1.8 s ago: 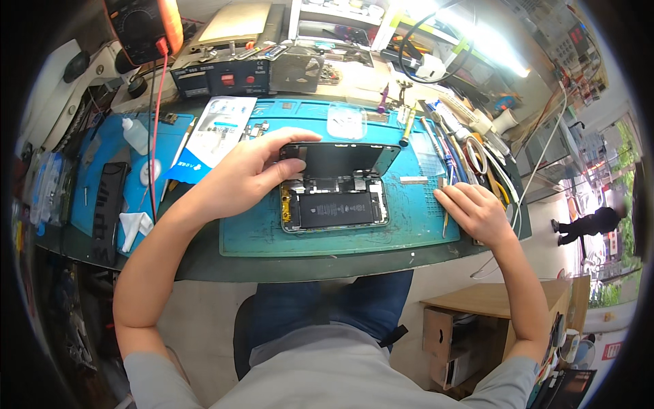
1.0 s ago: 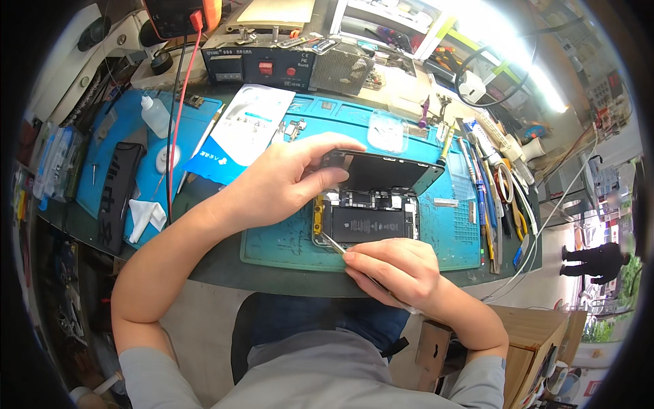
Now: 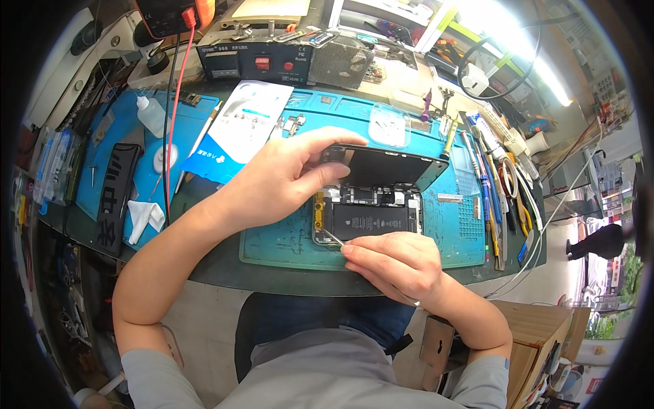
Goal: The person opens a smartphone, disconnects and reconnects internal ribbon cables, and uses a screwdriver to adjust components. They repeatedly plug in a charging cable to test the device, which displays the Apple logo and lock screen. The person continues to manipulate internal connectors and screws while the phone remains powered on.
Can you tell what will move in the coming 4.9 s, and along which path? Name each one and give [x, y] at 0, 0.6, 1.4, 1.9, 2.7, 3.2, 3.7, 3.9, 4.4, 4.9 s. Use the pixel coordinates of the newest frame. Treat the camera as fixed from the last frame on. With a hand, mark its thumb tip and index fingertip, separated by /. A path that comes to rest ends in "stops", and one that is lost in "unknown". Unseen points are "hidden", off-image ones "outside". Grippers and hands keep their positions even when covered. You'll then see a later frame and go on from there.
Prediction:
smartphone: [370, 203] [369, 203] [368, 199] [368, 200] [370, 206] [371, 210] [366, 213] [361, 209] stops
metal tweezers: [361, 261] [372, 253] [388, 249] [392, 252] [493, 273] [484, 297] [514, 264] [495, 232] [490, 271] [490, 199]
piece of yellow tape: [319, 212] [321, 206] [329, 194] [330, 193] [463, 241] [467, 248] [472, 255] [472, 255] [468, 212] [459, 162]
left hand: [335, 172]/[355, 147] [335, 172]/[356, 146] [336, 172]/[358, 147] [332, 172]/[355, 147] [324, 178]/[352, 153] [321, 183]/[348, 161] [312, 246]/[354, 194] [309, 244]/[344, 172] [306, 243]/[347, 162] [310, 238]/[350, 157]
right hand: [352, 264]/[352, 248] [355, 249]/[354, 233] [364, 234]/[365, 213] [369, 235]/[375, 220] [478, 257]/[477, 252] [474, 283]/[471, 246] [500, 233]/[491, 216] [468, 205]/[481, 201] [466, 251]/[474, 239] [460, 165]/[460, 154]

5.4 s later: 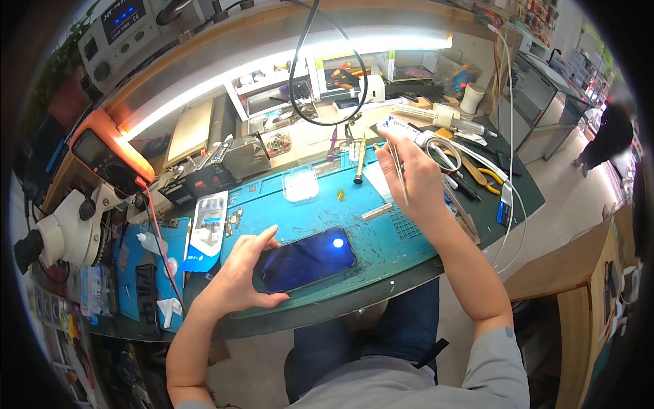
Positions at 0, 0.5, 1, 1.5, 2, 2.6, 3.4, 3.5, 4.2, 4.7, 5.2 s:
metal tweezers: [399, 174] [393, 199] [400, 205] stops
piece of yellow tape: [340, 194] [340, 194] [340, 194] [412, 182] [476, 172] hidden hidden hidden hidden hidden hidden
white multi-head charging cable: [510, 189] [510, 189] [510, 189] [510, 189] [510, 189] [509, 184] [482, 152] [483, 138] [432, 228] [428, 236] [427, 236]
right hand: [380, 153]/[383, 136] [393, 180]/[383, 170] [345, 154]/[346, 146] [342, 186]/[340, 180] [479, 171]/[480, 168] [511, 192]/[512, 185] [475, 157]/[468, 137] [486, 146]/[482, 129] [416, 217]/[414, 205] [404, 220]/[405, 210] [405, 220]/[405, 210]

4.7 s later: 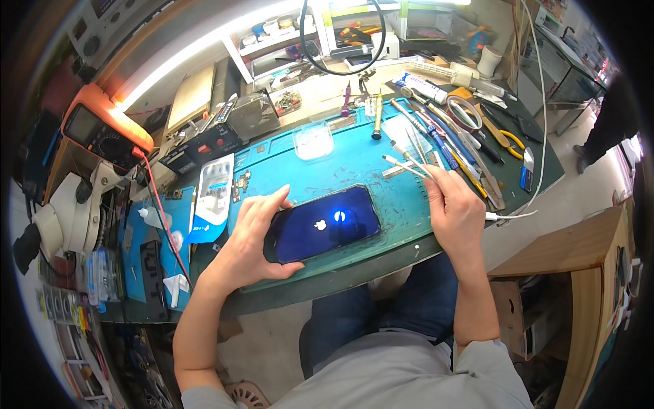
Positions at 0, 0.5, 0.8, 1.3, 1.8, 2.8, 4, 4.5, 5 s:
smartphone: [324, 224] [324, 224] [316, 227] [313, 226] [309, 226] [302, 223] [313, 225] stops
white multi-head charging cable: [455, 196] [454, 196] [464, 208] [470, 211] [476, 207] [454, 213] [470, 213] [465, 210] [465, 209]
left hand: [294, 264]/[289, 185] [293, 264]/[293, 188] [282, 266]/[284, 192] [287, 261]/[274, 185] [283, 266]/[276, 192] [265, 264]/[253, 190] [280, 270]/[272, 197] stops
right hand: [428, 180]/[428, 169] [429, 180]/[429, 169] [441, 201]/[439, 191] [412, 205]/[414, 195] [406, 208]/[399, 199] [380, 217]/[372, 211] [391, 216]/[386, 202] [386, 217]/[381, 209] [382, 222]/[377, 212]

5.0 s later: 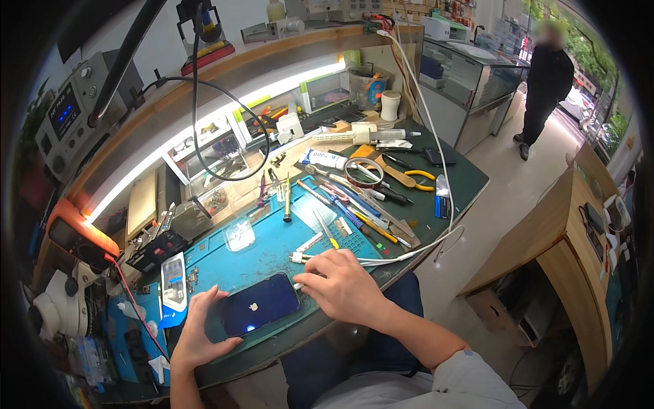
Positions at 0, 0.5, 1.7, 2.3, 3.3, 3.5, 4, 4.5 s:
white multi-head charging cable: [368, 262] [365, 263] [369, 263] [371, 264] [381, 260] [382, 258] [385, 255] [381, 260]
left hand: [238, 342]/[217, 286] [239, 337]/[218, 283] [241, 339]/[213, 282] [244, 340]/[229, 290] [248, 346]/[226, 284] [237, 337]/[209, 283] [180, 301]/[173, 283] [252, 344]/[228, 285]
right hand: [308, 289]/[302, 282] [304, 295]/[304, 287] [304, 292]/[304, 286] [306, 296]/[296, 277] [324, 271]/[315, 264] [321, 270]/[313, 263] [320, 264]/[315, 256] [323, 267]/[316, 258]

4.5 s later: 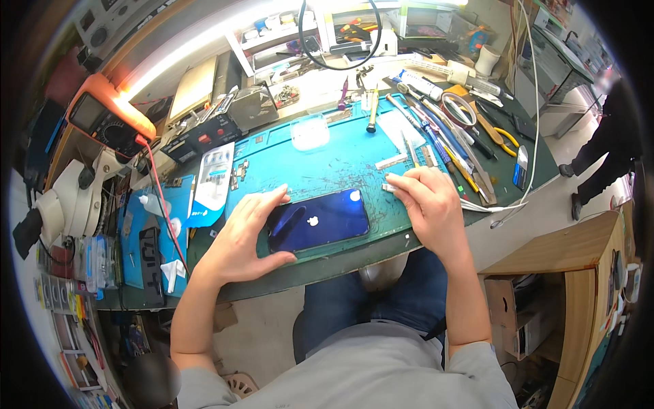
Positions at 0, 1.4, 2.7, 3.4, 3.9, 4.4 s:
white multi-head charging cable: [462, 204] [460, 203] [460, 204] [429, 195] [419, 198] [417, 197]
left hand: [290, 260]/[287, 185] [289, 257]/[290, 186] [263, 201]/[258, 166] [263, 194]/[258, 158] [267, 191]/[263, 156] [267, 189]/[262, 155]
right hand: [398, 193]/[395, 180] [396, 206]/[394, 196] [399, 204]/[392, 189] [346, 232]/[340, 209] [351, 224]/[342, 208] [352, 222]/[338, 207]

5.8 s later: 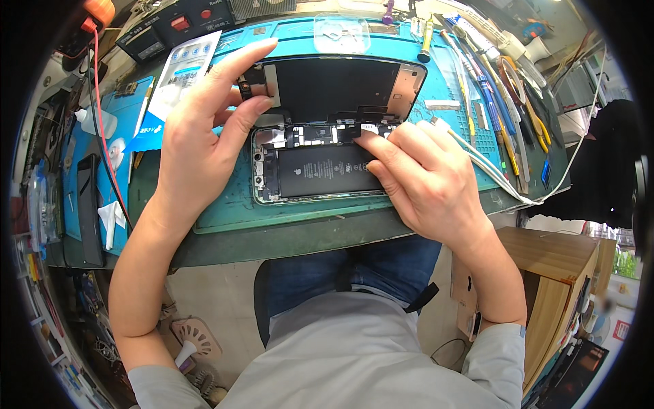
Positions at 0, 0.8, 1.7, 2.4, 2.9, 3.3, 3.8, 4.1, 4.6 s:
smartphone: [327, 145] [326, 145] [332, 143] [322, 141] [333, 161] [329, 159] [322, 158] [320, 159] [310, 157]
white multi-head charging cable: [485, 164] [486, 164] [516, 193] [495, 169] [522, 198] [513, 192] [509, 187] [504, 196] [500, 192]
left hand: [260, 105]/[269, 50] [261, 107]/[271, 51] [255, 105]/[270, 58] [252, 108]/[265, 61] [261, 150]/[274, 113] [265, 207]/[297, 132] [259, 211]/[286, 109] [260, 210]/[282, 107] [252, 208]/[271, 104]
right hand: [372, 170]/[370, 144] [374, 171]/[370, 148] [451, 154]/[450, 134] [327, 215]/[343, 143] [454, 154]/[459, 140] [448, 155]/[445, 139] [448, 166]/[440, 142] [436, 169]/[431, 154] [436, 176]/[429, 159]

